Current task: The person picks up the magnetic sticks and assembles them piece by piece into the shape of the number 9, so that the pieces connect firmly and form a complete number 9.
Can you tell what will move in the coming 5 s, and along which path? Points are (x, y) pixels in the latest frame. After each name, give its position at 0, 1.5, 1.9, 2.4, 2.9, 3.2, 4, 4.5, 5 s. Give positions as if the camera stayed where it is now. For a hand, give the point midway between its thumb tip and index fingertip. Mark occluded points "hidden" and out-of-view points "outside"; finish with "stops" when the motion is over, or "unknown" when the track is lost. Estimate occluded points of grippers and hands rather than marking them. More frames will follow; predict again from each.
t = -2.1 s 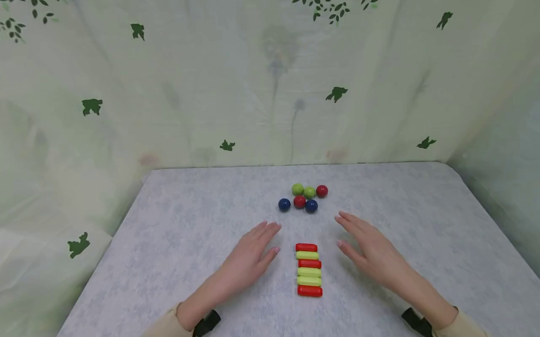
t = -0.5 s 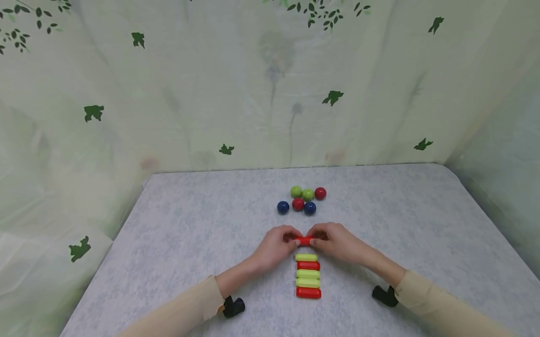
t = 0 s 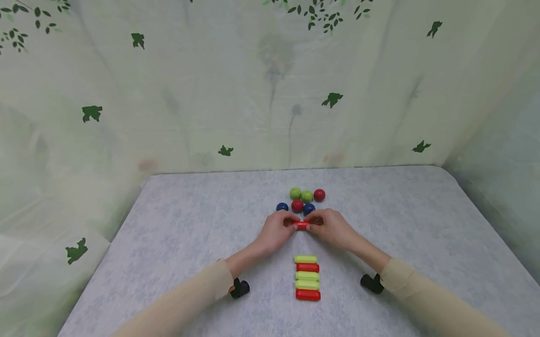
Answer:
blue magnetic ball: (309, 209) (311, 208) (320, 221) stops
blue magnetic ball: (282, 208) (282, 208) (282, 208) (282, 208) (281, 208) (286, 219) stops
left hand: (290, 223) (290, 224) (290, 224) (289, 223) (278, 208) (281, 217) (281, 219) (295, 248) (297, 255)
right hand: (296, 227) (303, 208) (309, 220) stops

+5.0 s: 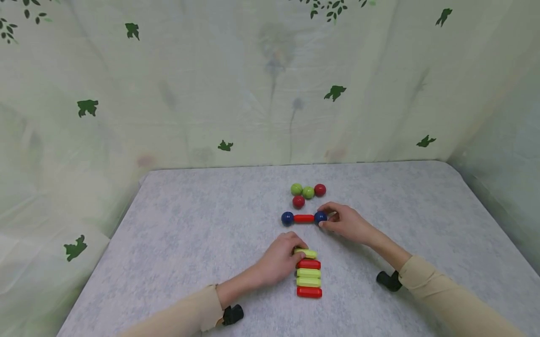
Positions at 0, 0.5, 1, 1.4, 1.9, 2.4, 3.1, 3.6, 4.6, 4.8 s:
yellow-green magnetic stick: (306, 254) (290, 236) stops
red magnetic ball: (299, 201) (299, 201) (299, 201) (299, 201) (299, 201) (294, 200) (277, 232) (282, 252) (287, 251) (287, 248)
left hand: (298, 253) (282, 234) (276, 228) (274, 215) (289, 197) (287, 197) (270, 228) (276, 251) (278, 249) (279, 247)
right hand: (310, 218) (311, 219) (310, 219) (311, 219) (311, 218) (310, 218) (311, 218) (303, 218) (278, 238) (280, 236)

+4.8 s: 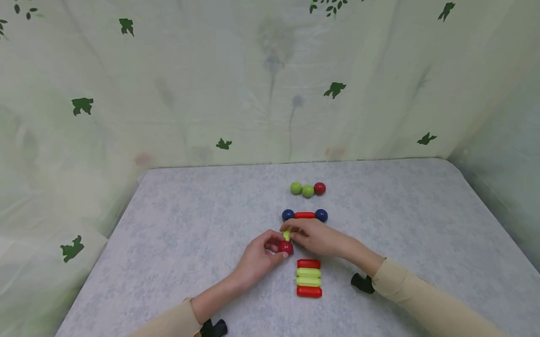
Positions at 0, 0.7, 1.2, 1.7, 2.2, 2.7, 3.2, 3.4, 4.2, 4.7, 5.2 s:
red magnetic stick: (309, 263) (307, 263) (305, 250) stops
yellow-green magnetic stick: (309, 272) (309, 272) (309, 272) (309, 272) (309, 272) (309, 272) (309, 272) (309, 272) (308, 270) (326, 234) (323, 230)
right hand: (279, 236) (298, 263) (295, 250) (298, 237) (311, 189) (311, 184) (315, 214) (313, 233) (298, 271) (316, 232) (316, 226)

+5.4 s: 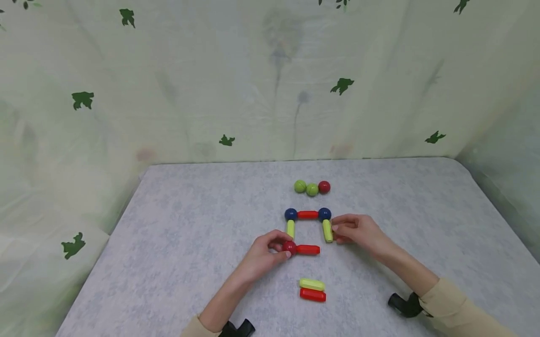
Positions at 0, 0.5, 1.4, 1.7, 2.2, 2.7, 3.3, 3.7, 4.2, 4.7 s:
red magnetic ball: (324, 187) (324, 187) (334, 194) (338, 216) (330, 250) (327, 250) stops
right hand: (324, 223) (324, 192) (324, 194) (326, 217) (319, 249) (320, 244) (318, 229) (318, 229) (318, 243) (317, 246)

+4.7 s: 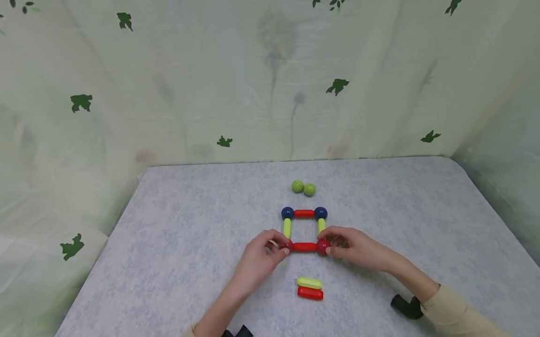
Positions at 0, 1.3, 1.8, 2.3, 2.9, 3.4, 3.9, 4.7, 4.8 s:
yellow-green magnetic stick: (310, 283) (319, 264) (323, 256) stops
green magnetic ball: (310, 189) (310, 189) (310, 189) (310, 189) (310, 189) (309, 189) (317, 187) (333, 269) (331, 273)
left hand: (281, 247) (311, 258) (314, 252) (293, 246) (280, 237) stops
right hand: (314, 246) (312, 240) (314, 236) (313, 236) (319, 201) (300, 187) (306, 188) (321, 270) (319, 274)

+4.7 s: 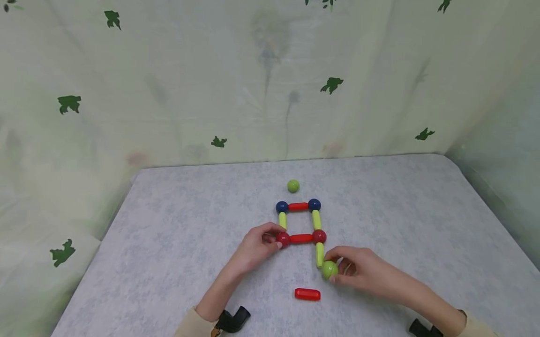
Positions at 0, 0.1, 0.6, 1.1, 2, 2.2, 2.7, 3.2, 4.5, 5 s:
red magnetic stick: (307, 294) (307, 294) (307, 294) (307, 294) (307, 294) (307, 294) (306, 278) stops
green magnetic ball: (293, 186) (293, 186) (293, 186) (293, 186) (293, 186) (293, 186) (293, 186) (293, 186) (292, 186) (273, 187)
left hand: (276, 238) (276, 238) (275, 238) (275, 237) (297, 280) (300, 292) (297, 282) (281, 246) (285, 184) (268, 187)

